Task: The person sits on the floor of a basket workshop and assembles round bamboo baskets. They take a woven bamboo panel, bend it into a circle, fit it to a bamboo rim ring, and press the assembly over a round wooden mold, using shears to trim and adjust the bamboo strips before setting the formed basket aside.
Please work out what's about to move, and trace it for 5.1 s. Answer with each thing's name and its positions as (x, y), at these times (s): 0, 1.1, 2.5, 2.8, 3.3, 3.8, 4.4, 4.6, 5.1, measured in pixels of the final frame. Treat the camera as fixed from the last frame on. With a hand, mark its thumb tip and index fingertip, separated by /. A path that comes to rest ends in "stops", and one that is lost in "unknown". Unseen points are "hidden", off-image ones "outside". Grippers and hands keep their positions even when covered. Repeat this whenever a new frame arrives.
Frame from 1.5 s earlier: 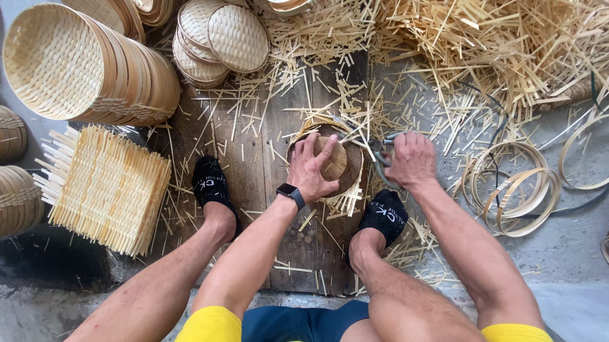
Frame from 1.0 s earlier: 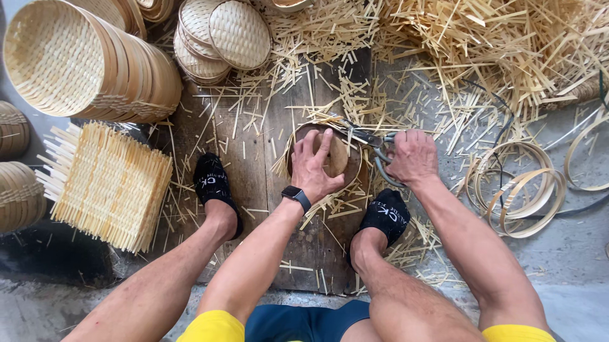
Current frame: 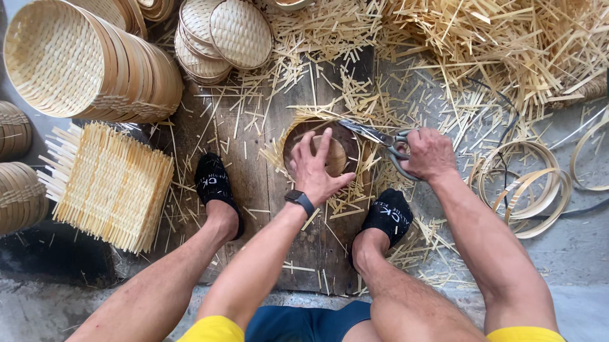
large metal shears: (389, 142) (387, 138) (405, 129) (439, 119) stops
round wooden mold: (323, 155) (325, 153) (326, 157) (333, 162) (340, 167) (338, 163) (338, 154) (338, 155) (332, 160)
round woven bamboo basket: (322, 152) (325, 152) (326, 157) (333, 161) (340, 165) (338, 161) (337, 156) (338, 154) (328, 156)
left hand: (349, 181)/(335, 130) (332, 182)/(344, 138) (324, 187)/(351, 153) (337, 142)/(316, 117) (347, 126)/(340, 120) (301, 123)/(296, 129) (300, 150)/(304, 154) (319, 176)/(320, 173) (303, 167)/(304, 155)
right hand: (395, 147)/(411, 142) (403, 143)/(413, 144) (406, 145)/(426, 149) (428, 151)/(453, 133) (367, 155)/(370, 154) (367, 168)/(371, 168) (370, 171)/(367, 171) (364, 178)/(363, 180) (351, 174)/(379, 142)

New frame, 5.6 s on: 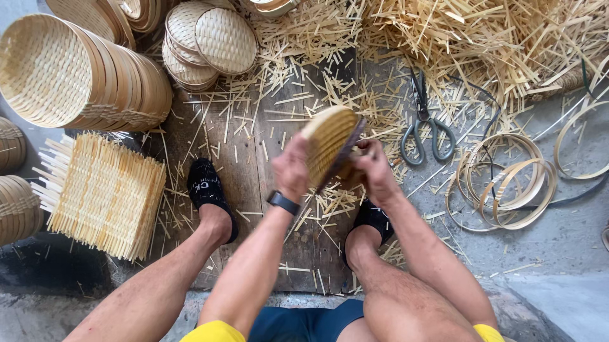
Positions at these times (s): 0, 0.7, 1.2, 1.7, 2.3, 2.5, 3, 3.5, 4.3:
round wooden mold: (344, 157) (365, 168) (333, 146) (343, 148) (322, 129) (321, 127) (321, 127) (321, 127) hidden
round woven bamboo basket: (326, 145) (285, 132) (26, 44) (36, 54) (34, 64) stops
woven bamboo panel: hidden hidden hidden hidden hidden hidden (90, 164) (289, 138) (323, 133)
woven bamboo panel: (106, 195) (106, 195) (106, 195) (106, 195) (106, 195) (94, 180) (71, 163) (272, 135) (135, 186)
left hand: (296, 144)/(306, 133) (318, 153)/(319, 140) (78, 72)/(86, 69) (83, 97)/(86, 84) (144, 178)/(127, 174) (150, 190)/(122, 184) (96, 188)/(88, 183) (282, 169)/(284, 154) (166, 224)/(167, 204)
right hand: (355, 160)/(358, 146) (403, 166)/(376, 158) (379, 135)/(357, 145) (371, 147)/(365, 151) (342, 156)/(337, 165) (345, 158)/(340, 167) (351, 162)/(342, 166) (368, 154)/(355, 158) (358, 156)/(364, 145)

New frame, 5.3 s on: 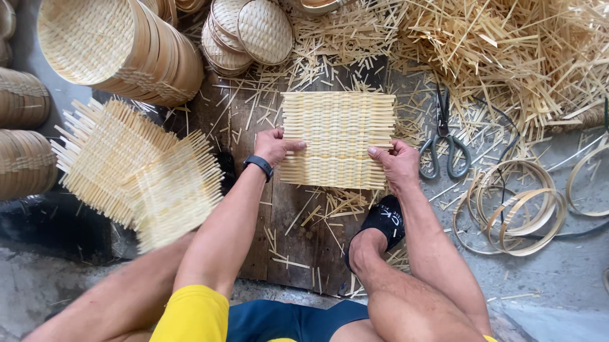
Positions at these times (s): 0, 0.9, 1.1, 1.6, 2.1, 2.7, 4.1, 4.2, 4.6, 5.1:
woven bamboo panel: (338, 140) (317, 156) (316, 155) (330, 152) stops
bamboo rim ring: (531, 221) (531, 221) (536, 234) outside (499, 249) (385, 286) (338, 152) (334, 151) stops
left hand: (305, 143)/(298, 136) (291, 161)/(274, 144) (291, 162)/(270, 141) (394, 193)/(394, 171) (449, 209)/(467, 187) (353, 120)/(342, 179) (300, 132)/(298, 125) (299, 136)/(297, 128) stops
right hand: (371, 151)/(376, 142) (408, 170)/(420, 168) (495, 220)/(521, 224) (571, 236)/(575, 237) (507, 243)/(546, 221) (360, 194)/(360, 186) (375, 145)/(380, 136) (374, 144)/(379, 134) (373, 147)/(377, 138) (372, 148)/(377, 140)

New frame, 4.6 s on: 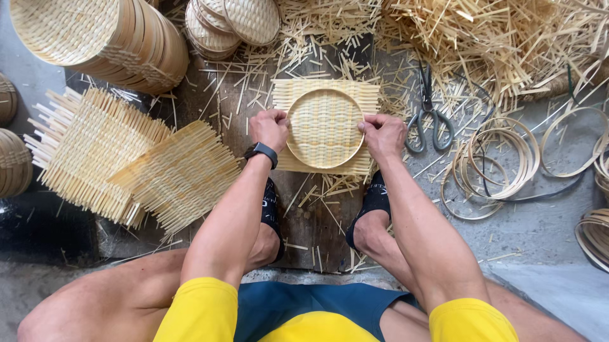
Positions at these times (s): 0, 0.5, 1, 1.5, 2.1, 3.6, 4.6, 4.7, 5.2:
large metal shears: (427, 106) (427, 106) (427, 106) (427, 106) (427, 106) (426, 106) (391, 134) (389, 129) (387, 127)
round wooden mold: hidden hidden hidden hidden hidden (327, 125) (334, 134) stops
woven bamboo panel: (324, 126) (324, 126) (324, 126) (328, 123) (328, 127) (330, 126) (335, 133) stops
bamboo rim ring: (324, 128) (324, 130) (324, 129) (328, 126) (326, 121) hidden (339, 128) stops
left hand: (287, 117)/(287, 111) (290, 119)/(286, 111) (291, 119)/(287, 112) (338, 90)/(338, 80) (332, 91)/(332, 90) (355, 135)/(319, 97) (350, 157)/(339, 111) (350, 159)/(347, 111) (345, 165)/(352, 119)
right hand: (362, 124)/(366, 115) (361, 124)/(365, 117) (362, 123)/(367, 116) (316, 178)/(312, 120) (329, 112)/(332, 91) (413, 136)/(437, 121) (401, 142)/(412, 139) (395, 142)/(412, 136) (394, 138)/(411, 134)

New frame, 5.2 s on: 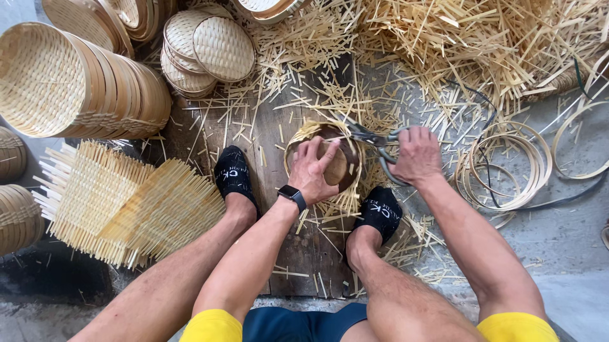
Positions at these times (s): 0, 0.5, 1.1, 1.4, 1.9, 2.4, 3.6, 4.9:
large metal shears: (380, 142) (381, 145) (378, 143) (371, 145) (379, 145) (380, 144) (371, 146) (424, 118)
left hand: (337, 187)/(339, 140) (339, 183)/(324, 132) (333, 184)/(331, 137) (328, 190)/(341, 146) (333, 184)/(329, 135) (338, 185)/(320, 131) (322, 196)/(348, 166) (323, 126)/(315, 124)
right hand: (389, 151)/(407, 146) (387, 158)/(409, 145) (394, 147)/(406, 144) (396, 148)/(404, 140) (395, 147)/(404, 144) (393, 148)/(403, 144) (390, 149)/(399, 143) (358, 157)/(365, 153)

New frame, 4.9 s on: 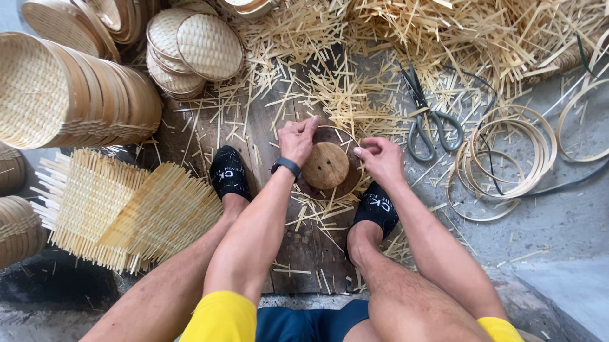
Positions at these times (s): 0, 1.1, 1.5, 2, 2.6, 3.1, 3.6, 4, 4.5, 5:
round wooden mold: (324, 163) (331, 152) (347, 160) (342, 160) (388, 154) (383, 146) (378, 146) (370, 144) (321, 128) (319, 136)
woven bamboo panel: hidden hidden (345, 150) (339, 143) (305, 137) (278, 115) outside outside outside outside
woven bamboo panel: (162, 213) (162, 213) (162, 213) (162, 213) (162, 213) (162, 213) (162, 213) (162, 213) (160, 208) (130, 174)
bamboo rim ring: (325, 162) (331, 152) (345, 152) (339, 143) (305, 137) (278, 115) outside outside outside outside
left hand: (317, 118)/(309, 117) (313, 174)/(314, 173) (312, 172)/(308, 151) (321, 147)/(322, 141) (274, 157)/(269, 146) (257, 158)/(265, 152) (60, 100)/(64, 94) (63, 98)/(71, 98) (140, 201)/(103, 175) (110, 202)/(109, 192)
right hand: (355, 149)/(363, 144) (355, 170)/(354, 174) (358, 167)/(362, 149) (335, 180)/(358, 152) (405, 165)/(396, 148) (400, 159)/(382, 143) (393, 157)/(382, 141) (384, 154)/(370, 135) (336, 133)/(335, 123) (350, 149)/(345, 148)

